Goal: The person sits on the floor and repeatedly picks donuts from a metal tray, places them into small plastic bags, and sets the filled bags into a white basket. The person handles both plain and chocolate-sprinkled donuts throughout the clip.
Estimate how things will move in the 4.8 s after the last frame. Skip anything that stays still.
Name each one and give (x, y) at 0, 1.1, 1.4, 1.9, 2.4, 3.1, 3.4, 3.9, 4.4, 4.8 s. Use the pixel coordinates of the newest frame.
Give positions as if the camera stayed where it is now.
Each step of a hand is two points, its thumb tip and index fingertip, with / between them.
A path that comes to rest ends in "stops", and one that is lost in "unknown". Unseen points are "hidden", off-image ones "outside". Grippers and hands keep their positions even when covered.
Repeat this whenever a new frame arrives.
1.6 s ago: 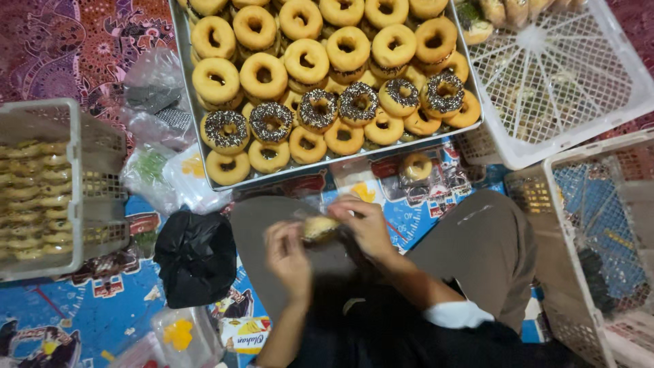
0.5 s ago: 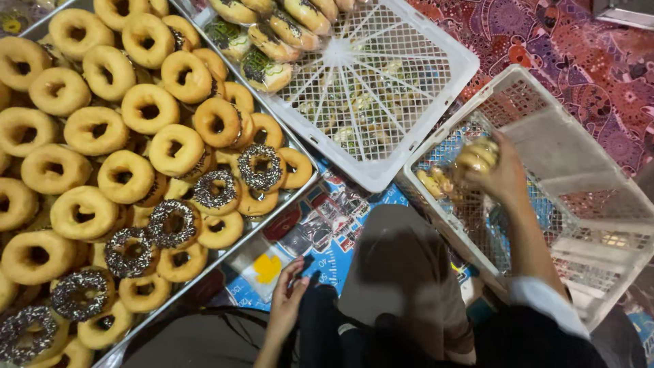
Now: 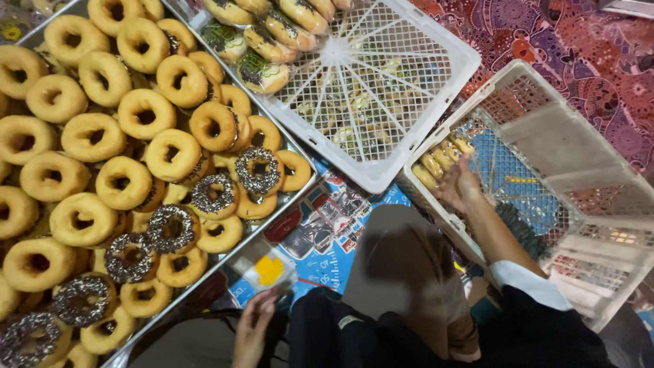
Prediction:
bagged donut: (457, 149) (444, 158) stops
bagged donut: (447, 155) (435, 164) stops
chocolate-sprinkled donut: (256, 171) (256, 171) (256, 171) (244, 172) (252, 292) (262, 346) outside outside (266, 247) (289, 224)
clear bag with yellow logo: (269, 271) hidden hidden (187, 294) (206, 291) (248, 352) outside outside (264, 248) (289, 224)
clear bag with yellow logo: hidden hidden hidden hidden hidden (229, 295) (229, 295) (229, 295) (229, 295) (251, 284)
left hand: (266, 311)/(265, 297) (267, 281)/(235, 262) (266, 277)/(239, 260) (178, 290)/(200, 266) (198, 279)/(221, 251) (240, 322)/(259, 306) outside/(272, 356) outside (261, 307)/(235, 290) (272, 274)/(236, 251)
right hand: (472, 157)/(453, 168) (253, 244)/(249, 236) (253, 250)/(249, 244) (247, 212)/(272, 170) (269, 310)/(288, 244) (275, 310)/(258, 301) (318, 235)/(309, 221) (209, 349)/(207, 353) (267, 253)/(270, 241) (229, 269)/(221, 259)

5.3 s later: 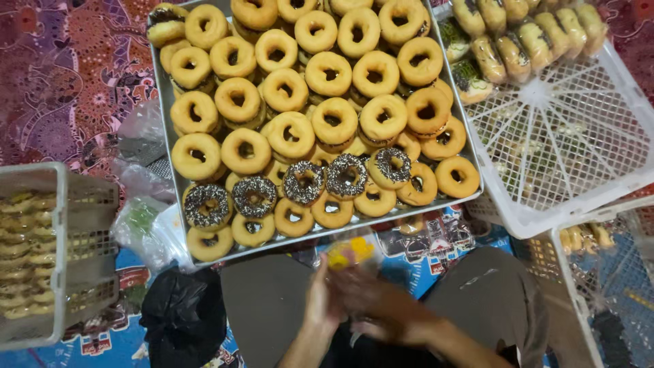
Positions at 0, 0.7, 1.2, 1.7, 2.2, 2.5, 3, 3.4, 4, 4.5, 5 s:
chocolate-sprinkled donut: (390, 167) (404, 280) (403, 298) outside (299, 301) (301, 322) (421, 225) stops
chocolate-sprinkled donut: (345, 176) (345, 176) (345, 176) (345, 176) (345, 176) (345, 176) (345, 176) (345, 176) (383, 275) (401, 292) (398, 341)
clear bag with yellow logo: (350, 254) (371, 256) (406, 316) outside (297, 307) (300, 324) (421, 225) stops
clear bag with yellow logo: hidden hidden hidden (356, 282) (356, 282) (356, 282) (350, 272) (347, 264) (302, 254) (374, 290) (400, 366)
left hand: (318, 256)/(341, 250) (364, 233)/(379, 220) (401, 280)/(395, 259) outside (289, 316)/(292, 316) (296, 336)/(296, 324) (360, 259)/(341, 225) (351, 254)/(340, 245) (297, 233)/(323, 216) (382, 265)/(389, 250) (389, 303)/(400, 293)
right hand: (365, 295)/(354, 272) (400, 280)/(465, 236) (421, 286)/(415, 278) (438, 341)/(430, 298) (331, 293)/(329, 289) (322, 313)/(321, 301) (356, 234)/(356, 230) (361, 276)/(350, 246) (384, 289)/(450, 229) (391, 311)/(463, 280) (430, 307)/(418, 289)

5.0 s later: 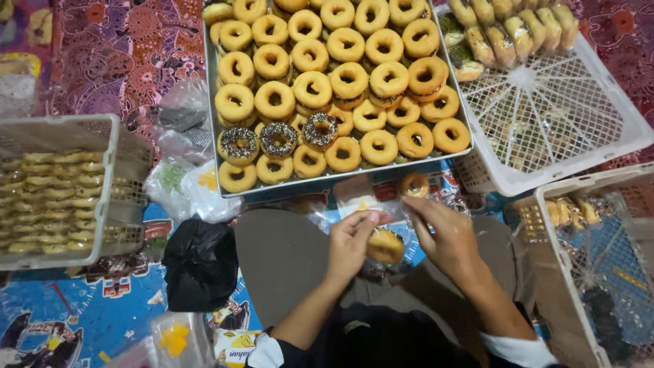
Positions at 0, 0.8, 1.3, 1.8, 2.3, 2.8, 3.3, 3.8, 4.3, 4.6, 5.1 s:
chocolate-sprinkled donut: hidden hidden hidden (551, 247) (601, 220) hidden hidden hidden hidden hidden hidden
chocolate-sprinkled donut: (414, 186) (414, 186) (414, 186) (567, 252) (617, 216) hidden hidden hidden hidden hidden hidden
chocolate-sprinkled donut: (384, 246) (329, 267) (389, 210) (567, 270) (632, 212) hidden hidden hidden hidden hidden hidden
chocolate-sprinkled donut: (320, 130) (320, 130) (320, 130) (320, 130) (320, 130) (320, 130) (320, 130) (320, 130) (320, 134) (310, 203) (356, 208)
clear bag with yellow logo: hidden hidden hidden (551, 247) (601, 220) hidden hidden hidden hidden hidden hidden
clear bag with yellow logo: (414, 186) (414, 186) (414, 186) (567, 252) (617, 216) hidden hidden hidden hidden hidden hidden
clear bag with yellow logo: (384, 238) (327, 266) (390, 208) (570, 266) (632, 212) hidden hidden hidden hidden hidden hidden
clear bag with yellow logo: hidden (355, 213) (355, 213) (351, 236) (358, 224) (367, 209) (347, 258) (327, 241) (257, 197) (281, 190) (317, 190)
left hand: (378, 217)/(388, 213) (304, 252)/(309, 252) (377, 224)/(372, 215) (361, 247)/(362, 233) (319, 220)/(315, 212) (379, 218)/(372, 215) (320, 219)/(326, 212) (294, 223)/(284, 208) (233, 197)/(251, 181) (247, 194)/(266, 175) (318, 195)/(313, 176)
right hand: (413, 223)/(403, 205) (343, 236)/(333, 241) (399, 211)/(403, 205) (550, 263)/(546, 229) (641, 214)/(646, 213) (459, 224)/(458, 197) (335, 229)/(331, 213) (318, 253)/(313, 237) (317, 159)/(351, 107) (319, 225)/(363, 159) (359, 227)/(411, 168)

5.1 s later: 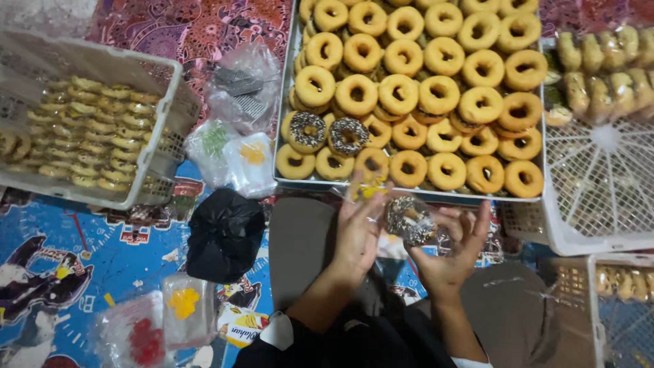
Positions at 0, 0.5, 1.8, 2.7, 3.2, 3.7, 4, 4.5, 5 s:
chocolate-sprinkled donut: (411, 221) (405, 205) (337, 237) (452, 223) stops
chocolate-sprinkled donut: (348, 136) (348, 136) (348, 136) (348, 136) (348, 136) (364, 167) (394, 219) (418, 220) (454, 322)
clear bag with yellow logo: (370, 189) (402, 196) (338, 240) (452, 223) stops
clear bag with yellow logo: (387, 222) (387, 222) (387, 222) (387, 222) (374, 226) (298, 173) (358, 189) (419, 213) (459, 325)
left hand: (374, 196)/(370, 175) (409, 205)/(404, 191) (310, 240)/(315, 237) (380, 246)/(374, 208) (364, 223)/(349, 208) (286, 174)/(312, 163) (344, 186)/(367, 175) (419, 211)/(415, 200) (434, 293)/(435, 296)
right hand: (405, 239)/(482, 199) (432, 235)/(477, 208) (360, 225)/(355, 222) (398, 220)/(405, 209) (380, 260)/(373, 223) (356, 193)/(415, 138) (386, 234)/(464, 193) (446, 247)/(474, 226) (458, 291)/(469, 277)

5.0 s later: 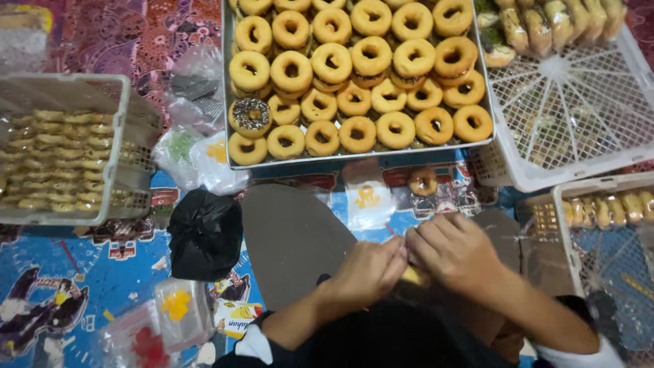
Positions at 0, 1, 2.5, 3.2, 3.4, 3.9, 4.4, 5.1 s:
chocolate-sprinkled donut: (411, 274) (300, 236) (439, 184) stops
chocolate-sprinkled donut: (250, 114) (250, 114) (267, 131) (380, 183) (378, 187) (423, 260) (383, 269) (412, 207)
clear bag with yellow logo: (411, 274) (300, 236) (439, 184) stops
clear bag with yellow logo: (367, 197) (367, 197) (245, 177) (357, 169) (369, 179) (423, 261) (383, 269) (412, 207)
left hand: (396, 252)/(400, 255) (298, 255)/(295, 246) (228, 177)/(246, 161) (367, 171)/(379, 161) (379, 174)/(390, 167) (407, 234)/(412, 234) (380, 245)/(393, 245) (387, 219)/(385, 211)
right hand: (418, 246)/(426, 230) (321, 238)/(326, 232) (265, 154)/(293, 94) (370, 203)/(432, 151) (397, 207)/(421, 175) (430, 233)/(425, 213) (377, 260)/(373, 252) (412, 211)/(415, 204)

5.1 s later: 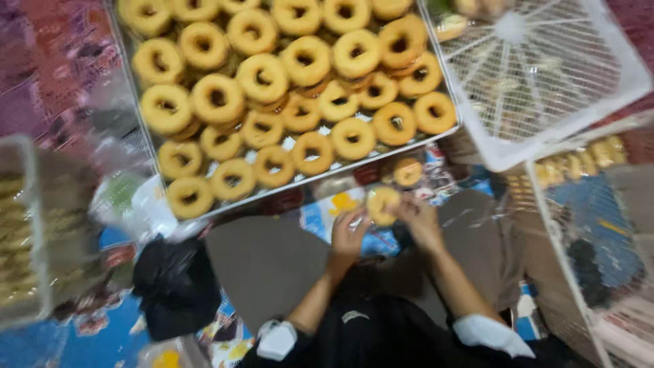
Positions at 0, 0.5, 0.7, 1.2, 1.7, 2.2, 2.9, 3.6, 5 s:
chocolate-sprinkled donut: hidden (441, 201) (606, 229) hidden hidden hidden hidden hidden hidden
chocolate-sprinkled donut: (407, 172) (451, 209) (608, 238) hidden hidden hidden hidden hidden hidden
chocolate-sprinkled donut: (383, 205) (451, 222) (584, 252) hidden hidden hidden hidden hidden hidden
chocolate-sprinkled donut: (356, 53) (356, 53) (356, 53) (356, 53) (356, 53) (356, 53) (366, 215) (372, 253) (320, 234)
clear bag with yellow logo: hidden (441, 201) (606, 229) hidden hidden hidden hidden hidden hidden
clear bag with yellow logo: (407, 172) (451, 209) (608, 238) hidden hidden hidden hidden hidden hidden
clear bag with yellow logo: (383, 205) (451, 222) (584, 252) hidden hidden hidden hidden hidden hidden
clear bag with yellow logo: (342, 203) (342, 203) (342, 203) (342, 203) (335, 215) (288, 229) (348, 183) (371, 242) (321, 233)
left hand: (361, 222)/(358, 213) (416, 232)/(410, 208) (415, 256)/(417, 231) (329, 224)/(321, 206) (333, 226)/(316, 206) (272, 215)/(291, 208) (345, 176)/(356, 164) (361, 218)/(371, 211) (303, 268)/(296, 253)
right hand: (385, 208)/(386, 199) (454, 230)/(444, 195) (576, 255)/(631, 216) (533, 199)/(538, 187) (327, 196)/(324, 191) (354, 154)/(336, 140) (386, 209)/(369, 203) (392, 220)/(382, 208) (331, 231)/(331, 220)

